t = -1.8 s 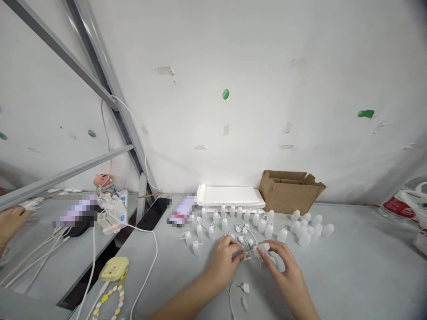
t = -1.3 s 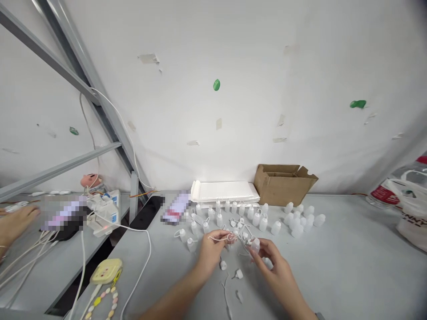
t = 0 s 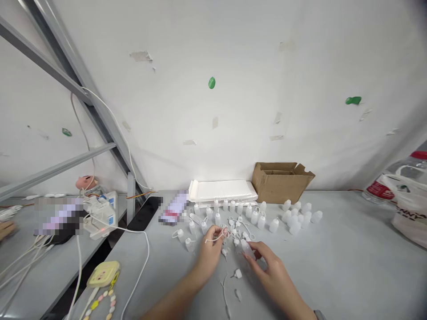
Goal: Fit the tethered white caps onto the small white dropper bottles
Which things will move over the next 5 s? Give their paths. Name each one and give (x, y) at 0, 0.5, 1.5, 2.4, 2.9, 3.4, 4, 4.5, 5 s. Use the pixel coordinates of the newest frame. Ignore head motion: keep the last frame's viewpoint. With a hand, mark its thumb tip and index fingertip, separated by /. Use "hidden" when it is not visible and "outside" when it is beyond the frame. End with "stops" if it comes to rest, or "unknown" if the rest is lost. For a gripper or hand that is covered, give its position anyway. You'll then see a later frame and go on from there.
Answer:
white tethered cap: (224, 233) (230, 236) (226, 234) (226, 234) (223, 229) (220, 243) (221, 243) (223, 240) (234, 241)
left hand: (227, 230)/(226, 235) (237, 238)/(230, 234) (226, 241)/(228, 244) (225, 230)/(225, 237) (224, 224)/(221, 223) (222, 250)/(222, 242) (219, 248)/(224, 242) (224, 240)/(225, 242) (235, 238)/(236, 240)

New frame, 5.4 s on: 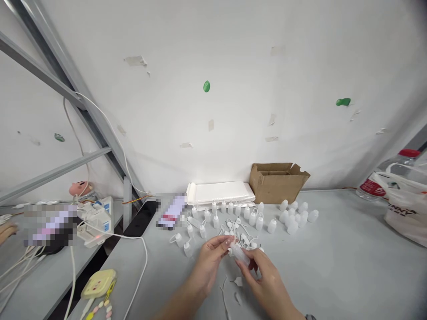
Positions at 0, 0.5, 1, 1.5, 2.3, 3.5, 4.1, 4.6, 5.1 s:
small white dropper bottle: (240, 253) (237, 251) (237, 253) (233, 253) (232, 252) (235, 255) (234, 248) (252, 238) (260, 237)
white tethered cap: (232, 244) (231, 244) (230, 245) (227, 246) (227, 245) (231, 247) (226, 252) (231, 248) hidden
white tethered cap: (238, 282) (238, 282) (238, 282) (238, 282) (238, 282) (238, 282) (238, 282) (238, 282) (243, 272)
left hand: (231, 239)/(232, 239) (231, 239)/(236, 244) (234, 244)/(240, 246) (226, 236)/(233, 243) (226, 237)/(235, 243) (230, 239)/(237, 245) (217, 229)/(233, 230) (233, 242)/(234, 241) (247, 284)/(242, 270)
right hand: (241, 261)/(240, 255) (242, 260)/(236, 252) (241, 265)/(236, 254) (234, 260)/(233, 249) (236, 251)/(232, 261) (234, 262)/(236, 260) (235, 255)/(236, 253) (255, 249)/(256, 240) (263, 246)/(263, 239)

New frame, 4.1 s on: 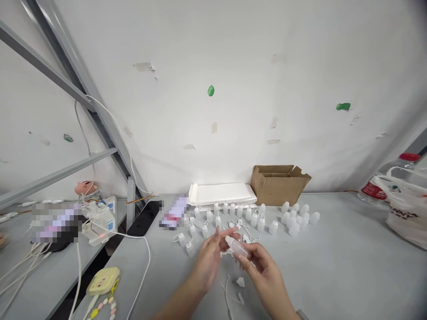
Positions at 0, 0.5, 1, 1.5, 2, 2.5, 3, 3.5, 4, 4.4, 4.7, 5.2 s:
small white dropper bottle: (237, 247) (254, 238) (262, 238) (257, 245) (250, 252) (242, 253) (237, 249) (237, 253) (239, 258) (237, 253) stops
white tethered cap: (240, 282) (240, 282) (245, 272) (239, 253) (239, 247) (233, 245) (230, 241) (229, 243) stops
left hand: (220, 228)/(235, 230) (235, 241)/(236, 241) (249, 284)/(244, 270) (243, 257)/(240, 254) (241, 248)/(239, 243) (232, 240)/(232, 240) (229, 237)/(230, 236) (232, 238)/(232, 236) (235, 244)/(237, 243) (231, 239)/(232, 238) stops
right hand: (238, 254)/(238, 253) (257, 249)/(258, 240) (265, 247)/(265, 240) (262, 251)/(257, 242) (256, 257)/(250, 248) (244, 258)/(242, 253) (243, 247)/(239, 261) (245, 252)/(238, 251) (245, 250)/(239, 272) (241, 258)/(239, 261) (242, 254)/(234, 260) (238, 258)/(237, 259)

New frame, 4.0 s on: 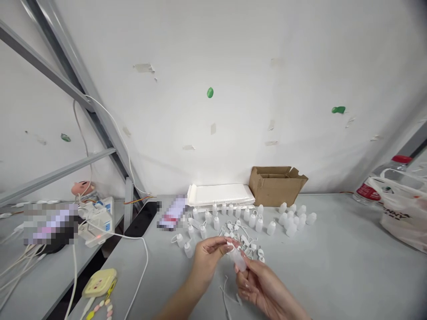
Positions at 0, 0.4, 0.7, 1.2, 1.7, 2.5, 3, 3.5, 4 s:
white tethered cap: (231, 247) (229, 245) (228, 244) (229, 245) (230, 246) (239, 242) (231, 246) (231, 248) (235, 252)
left hand: (233, 244)/(235, 243) (229, 239)/(230, 239) (227, 237)/(229, 237) (229, 238)/(229, 239) (229, 241)/(229, 241) (218, 228)/(226, 229) (221, 232)/(225, 232) (225, 236)/(229, 240) (230, 239)/(236, 245)
right hand: (244, 250)/(237, 272) (239, 258)/(237, 261) (240, 254)/(232, 261) (236, 258)/(235, 260) (235, 261)/(231, 264) (253, 253)/(239, 266) (242, 258)/(234, 271) (241, 258)/(237, 273) (243, 261)/(246, 278)

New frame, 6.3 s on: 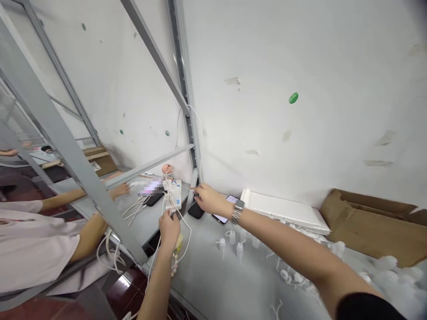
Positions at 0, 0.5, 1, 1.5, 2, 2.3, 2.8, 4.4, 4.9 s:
left hand: (175, 212)/(172, 208) (175, 205)/(169, 199) (182, 201)/(167, 192) (180, 201)/(165, 194) (180, 202)/(167, 194) stops

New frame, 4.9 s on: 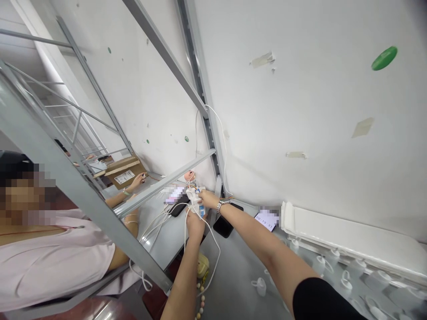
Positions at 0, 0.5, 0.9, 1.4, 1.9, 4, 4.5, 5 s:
left hand: (204, 214)/(192, 205) (204, 215)/(191, 205) (203, 216)/(193, 205) (200, 217)/(189, 207) (200, 217)/(188, 206) (195, 203)/(192, 202) stops
right hand: (196, 202)/(196, 197) (195, 202)/(194, 198) (197, 200)/(197, 196) (193, 203)/(193, 199) (197, 201)/(198, 198) (190, 202)/(190, 197) (188, 195)/(188, 191) (193, 199)/(194, 196)

